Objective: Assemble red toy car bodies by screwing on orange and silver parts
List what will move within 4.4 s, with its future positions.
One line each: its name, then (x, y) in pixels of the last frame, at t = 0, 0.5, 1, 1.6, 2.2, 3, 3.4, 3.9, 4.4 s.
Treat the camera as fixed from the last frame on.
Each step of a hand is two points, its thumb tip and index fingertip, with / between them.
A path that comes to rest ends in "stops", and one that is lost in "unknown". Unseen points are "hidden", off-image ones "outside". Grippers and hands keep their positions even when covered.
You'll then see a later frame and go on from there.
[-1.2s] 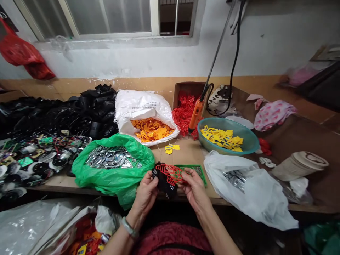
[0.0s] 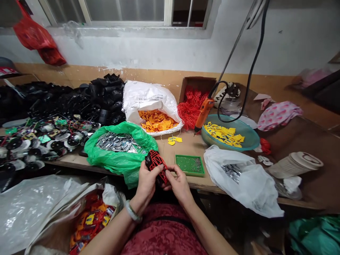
black toy car chassis: (157, 170) (154, 168) (154, 171) (158, 175) (147, 178) (156, 199) (158, 196) (159, 200) (166, 186)
red toy car cage frame: (158, 166) (155, 166) (153, 169) (158, 174) (147, 176) (154, 200) (156, 198) (151, 200) (155, 183)
orange toy car hood: hidden hidden hidden hidden (159, 121) (166, 182) (165, 175) (167, 176) (170, 170)
left hand: (163, 164)/(155, 160) (154, 161)/(153, 161) (155, 160)/(154, 160) (160, 171)/(162, 170) (149, 167)/(152, 166) (163, 180)/(166, 182) (163, 178)/(165, 182) (161, 180)/(176, 196) (162, 197)/(167, 172)
right hand: (165, 169)/(165, 169) (155, 183)/(158, 165) (155, 185)/(156, 172) (157, 120)/(159, 119) (157, 120)/(157, 119) (153, 176)/(156, 181) (167, 165)/(161, 164) (166, 176)/(165, 175) (168, 171)/(168, 173)

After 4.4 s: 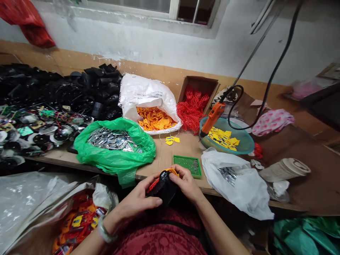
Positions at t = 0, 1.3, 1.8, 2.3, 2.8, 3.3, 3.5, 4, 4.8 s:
black toy car chassis: (165, 189) (161, 180) (162, 183) (163, 187) (161, 191) (170, 193) (167, 192) (164, 186) (165, 183)
red toy car cage frame: (154, 185) (155, 173) (153, 183) (151, 193) (160, 192) (169, 194) (166, 194) (164, 187) (165, 184)
orange toy car hood: (170, 171) (167, 161) (172, 169) (166, 179) (164, 169) (172, 171) (171, 171) (167, 166) (166, 163)
orange electric screwdriver: (212, 119) (212, 119) (212, 119) (212, 119) (212, 119) (212, 119) (212, 119) (209, 112) (207, 126)
left hand: (162, 201)/(166, 174) (170, 174)/(168, 158) (163, 170)/(173, 174) (159, 171)/(166, 172) (167, 170)/(168, 167) (173, 171)/(174, 171) (172, 170)/(172, 172) (169, 165)/(168, 169) (168, 163)/(169, 167)
right hand: (168, 173)/(167, 175) (164, 168)/(161, 162) (169, 169)/(168, 171) unknown

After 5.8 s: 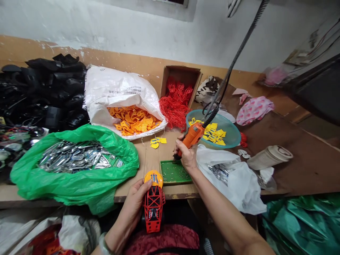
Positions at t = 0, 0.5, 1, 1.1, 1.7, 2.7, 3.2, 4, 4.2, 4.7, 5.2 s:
black toy car chassis: (154, 207) (152, 208) (152, 210) (152, 210) (153, 212) (153, 216) stops
red toy car cage frame: (154, 208) (152, 210) (152, 211) (152, 212) (153, 213) (153, 217) stops
orange toy car hood: (154, 178) (154, 179) (154, 181) (154, 181) (156, 182) (156, 184) stops
orange electric screwdriver: (190, 139) (194, 137) (189, 143) (189, 143) (188, 144) (187, 153) (192, 155) (193, 149) (192, 150) (193, 152) (196, 151)
right hand: (177, 140)/(179, 139) (180, 137)/(182, 135) (171, 147)/(173, 146) (171, 147)/(172, 145) (170, 148)/(169, 145) (169, 157)/(169, 151) (168, 160)/(170, 155) (171, 152)/(173, 150) (172, 153)/(173, 152) (172, 156)/(174, 154) (173, 155)/(174, 148)

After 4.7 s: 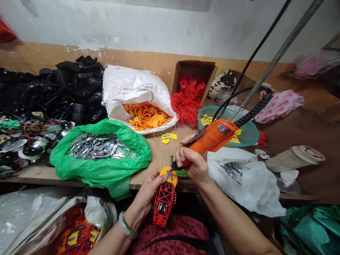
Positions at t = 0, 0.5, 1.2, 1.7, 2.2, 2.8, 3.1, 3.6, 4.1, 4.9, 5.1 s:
orange electric screwdriver: (209, 140) (211, 140) (209, 142) (209, 143) (205, 146) (209, 134) (205, 135) (203, 135) (203, 135) (201, 138) (200, 139)
right hand: (185, 148)/(186, 148) (186, 148)/(186, 142) (184, 150)/(184, 144) (184, 152)/(184, 146) (179, 157)/(181, 153) (192, 136)/(195, 134) (190, 137)/(193, 134) (189, 137)/(191, 135) (189, 137)/(192, 134) (185, 141)/(187, 138) (185, 142)/(187, 139)

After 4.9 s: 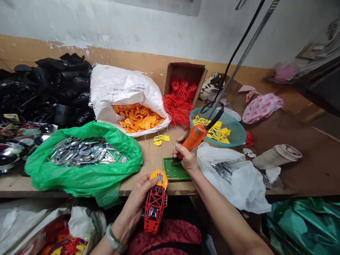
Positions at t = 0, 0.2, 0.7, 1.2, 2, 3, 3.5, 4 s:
orange toy car hood: (159, 178) (159, 178) (159, 178) (160, 178) (159, 178) (159, 180) (159, 180) (152, 178)
orange electric screwdriver: (192, 140) (191, 141) (190, 141) (190, 143) (197, 141) (204, 147) (200, 152) (200, 143)
left hand: (160, 178)/(158, 178) (159, 178)/(158, 178) (160, 178)/(158, 177) (160, 178)/(159, 176) (160, 178)/(159, 177) (159, 179)/(158, 178) (160, 180)/(158, 177) (153, 180)/(150, 176)
right hand: (177, 144)/(179, 141) (176, 144)/(178, 141) (175, 144)/(177, 141) (174, 147)/(175, 144) (178, 146)/(179, 142) (180, 158)/(180, 153) (174, 165)/(175, 160) (180, 149)/(182, 145)

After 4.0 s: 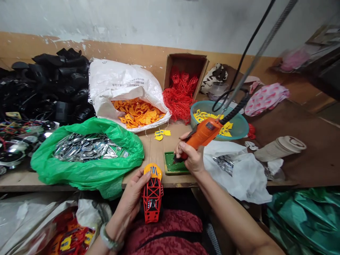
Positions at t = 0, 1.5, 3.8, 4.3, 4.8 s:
black toy car chassis: (152, 199) (156, 200) hidden (154, 181) (153, 181)
red toy car cage frame: (152, 200) (156, 202) hidden (154, 181) (152, 182)
orange toy car hood: (153, 171) (156, 173) hidden (155, 159) (153, 159)
orange electric screwdriver: (201, 137) (205, 132) (205, 94) stops
right hand: (180, 143)/(182, 138) (183, 138)/(184, 135) (270, 155)/(261, 154) (259, 168)/(254, 160) unknown

